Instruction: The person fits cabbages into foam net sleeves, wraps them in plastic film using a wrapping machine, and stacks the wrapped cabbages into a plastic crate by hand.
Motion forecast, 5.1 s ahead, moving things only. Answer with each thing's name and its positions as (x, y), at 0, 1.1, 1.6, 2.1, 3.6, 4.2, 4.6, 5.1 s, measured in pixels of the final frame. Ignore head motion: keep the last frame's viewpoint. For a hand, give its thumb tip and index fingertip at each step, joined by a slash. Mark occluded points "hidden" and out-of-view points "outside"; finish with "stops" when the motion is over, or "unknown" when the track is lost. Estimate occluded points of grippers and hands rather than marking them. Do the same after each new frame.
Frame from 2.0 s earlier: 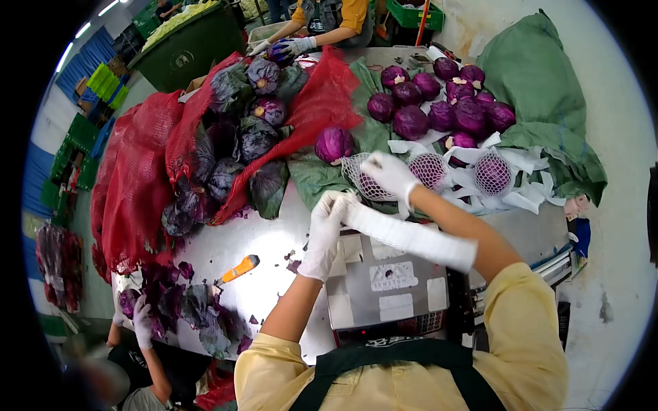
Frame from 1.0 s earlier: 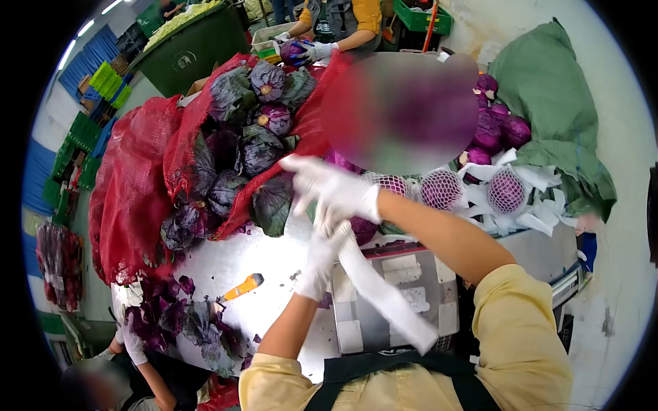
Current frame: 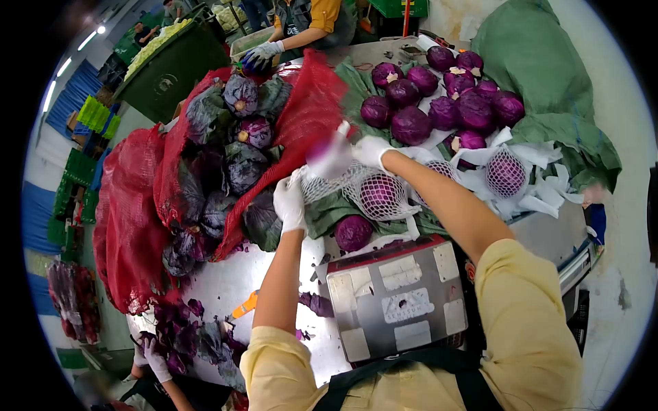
trimmed red cabbage: (327, 159) (385, 398) (418, 384) (490, 195) (481, 195) stops
white foam net sleeve: (329, 173) (373, 395) (408, 380) (489, 197) (481, 196) stops
trimmed red cabbage: (410, 125) (410, 125) (410, 125) (410, 125) (407, 329) (391, 328) (380, 380) (380, 380)
white foam net sleeve: hidden hidden hidden hidden hidden (403, 120) (398, 362) outside
left hand: (298, 173)/(294, 180) (302, 362)/(349, 352) (336, 383)/(343, 346) (377, 245)/(386, 241) (405, 314)/(404, 296) (376, 308)/(374, 291) (378, 360)/(378, 344) (386, 390)/(381, 389)
right hand: (349, 152)/(359, 158) (394, 406)/(382, 406) (427, 351)/(401, 358) (497, 176)/(487, 176) (407, 209)/(408, 201) (420, 119)/(423, 110) (398, 362)/(403, 355) (390, 398)/(379, 376)

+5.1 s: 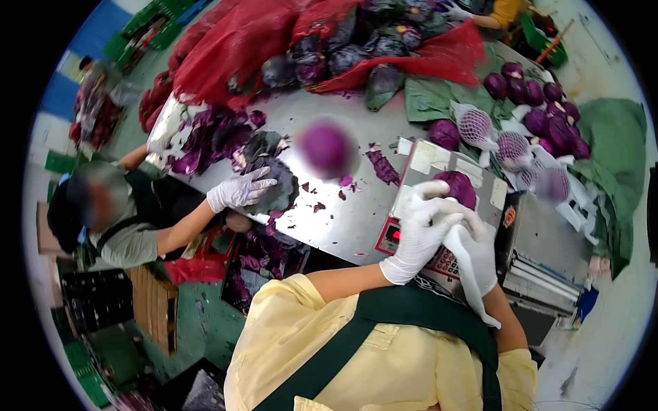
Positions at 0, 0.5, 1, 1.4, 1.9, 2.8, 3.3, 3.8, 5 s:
trimmed red cabbage: (454, 192) (454, 192) (446, 198) (445, 241) (502, 229) (539, 172) (534, 172) stops
white foam net sleeve: (468, 269) (458, 262) (444, 194) (442, 236) (491, 229) (538, 173) stops
large trimmed red cabbage: hidden hidden (517, 125) (517, 125) (517, 125) (517, 125) (517, 125) (517, 125) (503, 115)
white foam net sleeve: hidden hidden hidden hidden hidden (529, 127) (527, 157) (481, 181) (523, 117)
left hand: (455, 215)/(455, 208) (434, 264)/(441, 258) (420, 186)/(417, 179) (412, 183)/(442, 203) (444, 161)/(443, 150) (535, 164)/(528, 144) (525, 125)/(525, 119) (538, 153)/(536, 149) (481, 73)/(499, 85)
right hand: (453, 226)/(450, 205) (481, 241)/(477, 241) (466, 179)/(455, 175) (486, 205)/(473, 200) (517, 212)/(494, 202) (543, 138)/(546, 139) (543, 158)/(543, 162) (530, 157)/(521, 155) (547, 113)/(543, 110)

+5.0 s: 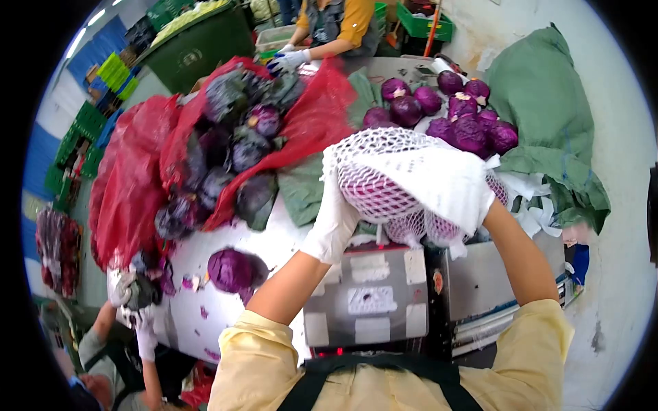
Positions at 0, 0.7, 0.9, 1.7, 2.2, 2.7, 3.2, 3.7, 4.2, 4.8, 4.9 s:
large trimmed red cabbage: (380, 183) (343, 381) (332, 347) (399, 176) (416, 165) (409, 163) stops
white foam net sleeve: (406, 173) (347, 369) (338, 346) (399, 178) (417, 165) (409, 163) stops
trimmed red cabbage: (230, 270) (230, 270) (230, 270) (230, 270) (230, 270) (230, 270) (230, 270) (230, 270) (230, 270) (247, 258) (253, 256)
white foam net sleeve: hidden hidden hidden hidden hidden (532, 209) (410, 296) (369, 371) (248, 290) (244, 251) (250, 250)
left hand: (322, 160)/(359, 152) (301, 333)/(338, 337) (270, 319)/(293, 311) (368, 132)/(385, 140) (421, 154)/(397, 142) (402, 184)/(405, 177) (350, 278)/(347, 257) (290, 337)/(291, 334) (249, 302)/(256, 296) (223, 273)/(240, 276) (222, 271)/(240, 270)
right hand: (436, 150)/(431, 146) (384, 348)/(349, 345) (380, 335)/(366, 325) (434, 147)/(408, 170) (467, 162)/(470, 173) (540, 180)/(540, 180) (455, 324)/(461, 322) (291, 339)/(281, 320) (265, 300)/(262, 306) (232, 223)/(246, 223) (243, 223)/(256, 234)

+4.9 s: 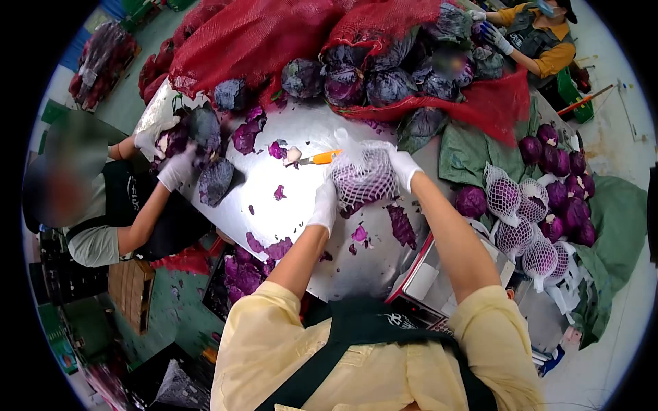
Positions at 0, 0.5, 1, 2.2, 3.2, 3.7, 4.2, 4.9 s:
trimmed red cabbage: (364, 178) (394, 294) (404, 325) (542, 362) (549, 339) (549, 339) (553, 334) (495, 390)
white foam net sleeve: (363, 170) (393, 292) (405, 322) (541, 355) (548, 339) (548, 339) (553, 334) (495, 390)
clear plastic wrapping film: hidden hidden hidden (509, 357) (509, 357) (523, 351) (532, 339) (498, 368)
left hand: (326, 172)/(339, 182) (352, 238)/(403, 257) (408, 276)/(435, 287) (557, 344)/(554, 346) (531, 347)/(545, 340) (517, 364)/(514, 361) (546, 359)/(567, 326) (492, 396)/(487, 390)
right hand: (387, 143)/(385, 160) (449, 285)/(429, 279) (467, 327)/(448, 312) (561, 377)/(565, 360) (553, 363)/(560, 354) (546, 376)/(546, 375) (551, 339)/(572, 326) (512, 401)/(504, 396)

